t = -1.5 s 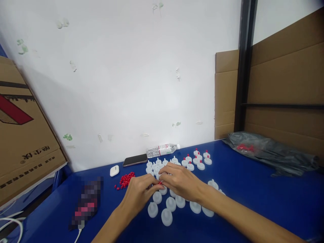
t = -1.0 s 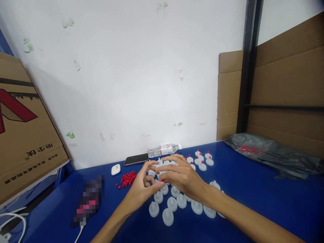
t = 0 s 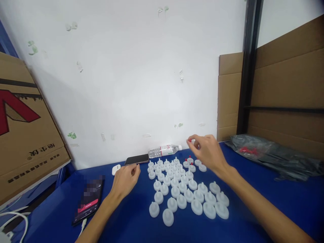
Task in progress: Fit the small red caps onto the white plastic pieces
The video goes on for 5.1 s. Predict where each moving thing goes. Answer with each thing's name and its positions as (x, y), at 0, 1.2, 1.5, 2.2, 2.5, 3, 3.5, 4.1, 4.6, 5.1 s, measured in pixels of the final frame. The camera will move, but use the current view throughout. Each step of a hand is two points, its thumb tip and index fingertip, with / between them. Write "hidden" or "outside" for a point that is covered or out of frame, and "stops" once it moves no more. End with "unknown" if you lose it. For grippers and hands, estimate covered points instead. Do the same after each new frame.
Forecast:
white plastic nozzle piece: (194, 144) (211, 168) stops
white plastic nozzle piece: (215, 188) (215, 188) (215, 188) (192, 166) (186, 164) (172, 174) (170, 177) (170, 175) (171, 172) (174, 166)
small red cap: (190, 140) (210, 161) hidden hidden hidden (210, 163) stops
small red cap: hidden hidden (134, 175) (134, 175) (140, 173) (153, 170) (163, 176) (163, 175) (163, 172) (173, 158)
left hand: (140, 165)/(135, 177) (135, 175)/(136, 175) (135, 176)/(137, 175) (136, 176)/(137, 175) (135, 176)/(137, 178) (152, 169)/(153, 171) (161, 177)/(164, 177) (163, 176)/(163, 176) (162, 174)/(159, 175) (161, 173)/(158, 174)
right hand: (189, 142)/(189, 143) (214, 171)/(208, 165) (222, 192)/(211, 186) (192, 165)/(192, 164) (185, 164)/(183, 164) (170, 175)/(167, 174) (168, 176)/(165, 176) (168, 176)/(164, 176) (169, 173)/(164, 173) (173, 160)/(173, 159)

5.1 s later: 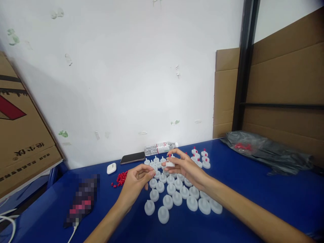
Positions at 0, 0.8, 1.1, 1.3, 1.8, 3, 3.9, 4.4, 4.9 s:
white plastic nozzle piece: (170, 163) (171, 166) (169, 166) (166, 167) (158, 174) hidden (155, 187) (178, 153) (197, 170)
small red cap: (169, 155) (168, 160) (167, 160) (164, 162) (158, 180) hidden hidden (177, 149) (196, 165)
left hand: (157, 171)/(154, 172) (154, 170)/(152, 170) (154, 170)/(154, 168) (154, 170)/(154, 169) (149, 177)/(148, 177) (162, 192)/(154, 199) (162, 191)/(150, 197) (149, 168)/(149, 174) (135, 179)/(131, 175)
right hand: (169, 157)/(169, 156) (168, 156)/(172, 162) (167, 159)/(168, 161) (165, 161)/(166, 162) (161, 181)/(158, 180) (156, 196)/(153, 193) (158, 193)/(156, 193) (177, 152)/(177, 152) (199, 171)/(196, 167)

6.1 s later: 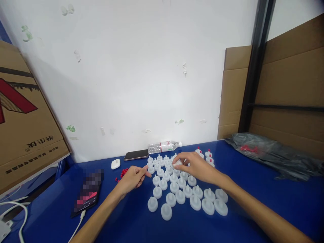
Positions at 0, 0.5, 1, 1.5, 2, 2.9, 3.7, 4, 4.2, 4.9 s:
white plastic nozzle piece: (178, 163) (171, 176) (172, 177) (172, 176) (166, 178) (189, 149) (212, 173) stops
white plastic nozzle piece: (221, 196) (221, 196) (221, 196) (221, 196) (221, 196) (221, 196) (221, 196) (221, 196) (221, 194) (181, 155)
small red cap: hidden hidden (164, 175) (164, 175) (164, 183) (187, 146) (212, 168) hidden hidden hidden
left hand: (152, 166)/(151, 178) (161, 173)/(160, 174) (165, 174)/(163, 176) (166, 177)/(164, 177) (166, 188)/(171, 173) (138, 161)/(139, 164) (132, 181)/(130, 185) (136, 179)/(133, 186) (139, 175)/(134, 184) (147, 168)/(148, 170)
right hand: (175, 166)/(174, 166) (167, 176)/(166, 176) (167, 178)/(165, 177) (168, 176)/(166, 175) (168, 182)/(161, 182) (189, 150)/(187, 146) (216, 171)/(213, 167) (210, 175)/(207, 170) (225, 195)/(219, 189) (185, 156)/(182, 157)

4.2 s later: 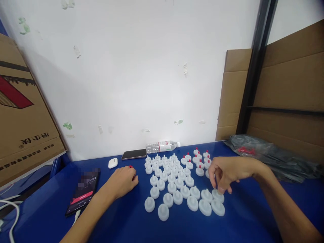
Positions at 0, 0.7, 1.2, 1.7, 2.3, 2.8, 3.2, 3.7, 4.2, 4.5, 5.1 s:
white plastic nozzle piece: (218, 196) (179, 155) (168, 169) (169, 174) (164, 174) (161, 180) (164, 171) (193, 156) (196, 156) (196, 157) (198, 155)
small red cap: hidden hidden hidden (165, 177) (165, 182) (168, 177) (169, 173) (194, 152) (193, 153) (196, 149) hidden
left hand: (136, 175)/(131, 183) (145, 168)/(145, 170) (159, 177)/(166, 173) (162, 181)/(166, 180) (166, 185)/(163, 163) (168, 193)/(169, 178) (160, 175)/(162, 167) (137, 160)/(130, 154) (130, 162)/(134, 161) (128, 168)/(130, 170) (128, 172)/(130, 174)
right hand: (222, 196)/(216, 190) (183, 157)/(180, 157) (173, 170)/(168, 170) (170, 175)/(166, 176) (169, 179)/(164, 180) (165, 186)/(160, 185) (171, 175)/(168, 172) (194, 152)/(193, 154) (194, 154)/(192, 156) (197, 157)/(195, 160) (195, 153)/(193, 153)

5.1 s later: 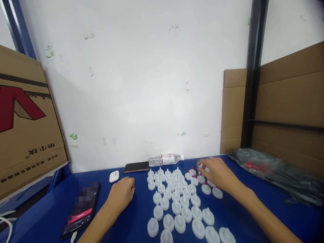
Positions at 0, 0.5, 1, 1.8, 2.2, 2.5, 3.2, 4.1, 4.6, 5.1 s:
white plastic nozzle piece: (205, 169) (213, 176) (223, 185) stops
white plastic nozzle piece: (208, 217) (209, 213) (174, 187) (169, 191) (169, 197) (169, 198) (210, 195) (208, 196) hidden hidden
white plastic nozzle piece: (227, 236) (227, 236) (227, 236) (227, 236) (227, 236) (227, 236) (227, 236) (234, 239) (196, 190) (187, 179)
small red cap: hidden (142, 181) (151, 186) (172, 199) (173, 205) (172, 204) (205, 188) (208, 190) hidden hidden
left hand: (131, 187)/(132, 189) (143, 182)/(145, 184) (164, 192)/(167, 192) (171, 202)/(171, 187) (174, 208)/(173, 185) (173, 207)/(173, 187) (136, 178)/(132, 188) (132, 189)/(132, 190) (131, 186)/(134, 189) (134, 185)/(137, 188)
right hand: (200, 167)/(198, 168) (210, 217)/(205, 213) (179, 189)/(173, 188) (177, 196)/(172, 196) (176, 199)/(170, 200) (176, 198)/(171, 200) (207, 195)/(207, 192) (236, 239)/(222, 235) (195, 195)/(192, 193) (186, 179)/(183, 179)

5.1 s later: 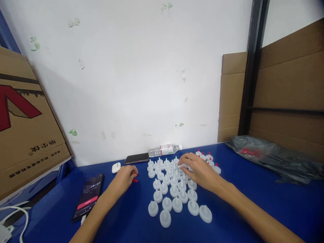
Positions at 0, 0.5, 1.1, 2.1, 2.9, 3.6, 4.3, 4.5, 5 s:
white plastic nozzle piece: (183, 167) (183, 167) (175, 177) (172, 177) (174, 182) (168, 181) (166, 189) (171, 177) (219, 140)
small red cap: hidden (138, 174) (170, 179) (165, 179) (170, 181) (171, 189) (169, 194) (174, 181) (217, 135)
left hand: (135, 174)/(137, 177) (138, 173)/(140, 177) (164, 185)/(169, 182) (163, 182)/(165, 179) (164, 187)/(170, 184) (174, 193)/(169, 164) (176, 203)/(179, 190) (163, 176)/(166, 179) (135, 174)/(133, 182)
right hand: (183, 167)/(180, 166) (182, 165)/(178, 165) (175, 178)/(172, 178) (174, 182)/(166, 176) (171, 187)/(169, 183) (173, 185)/(170, 189) (170, 192)/(169, 195) (175, 181)/(174, 181) (216, 138)/(217, 138)

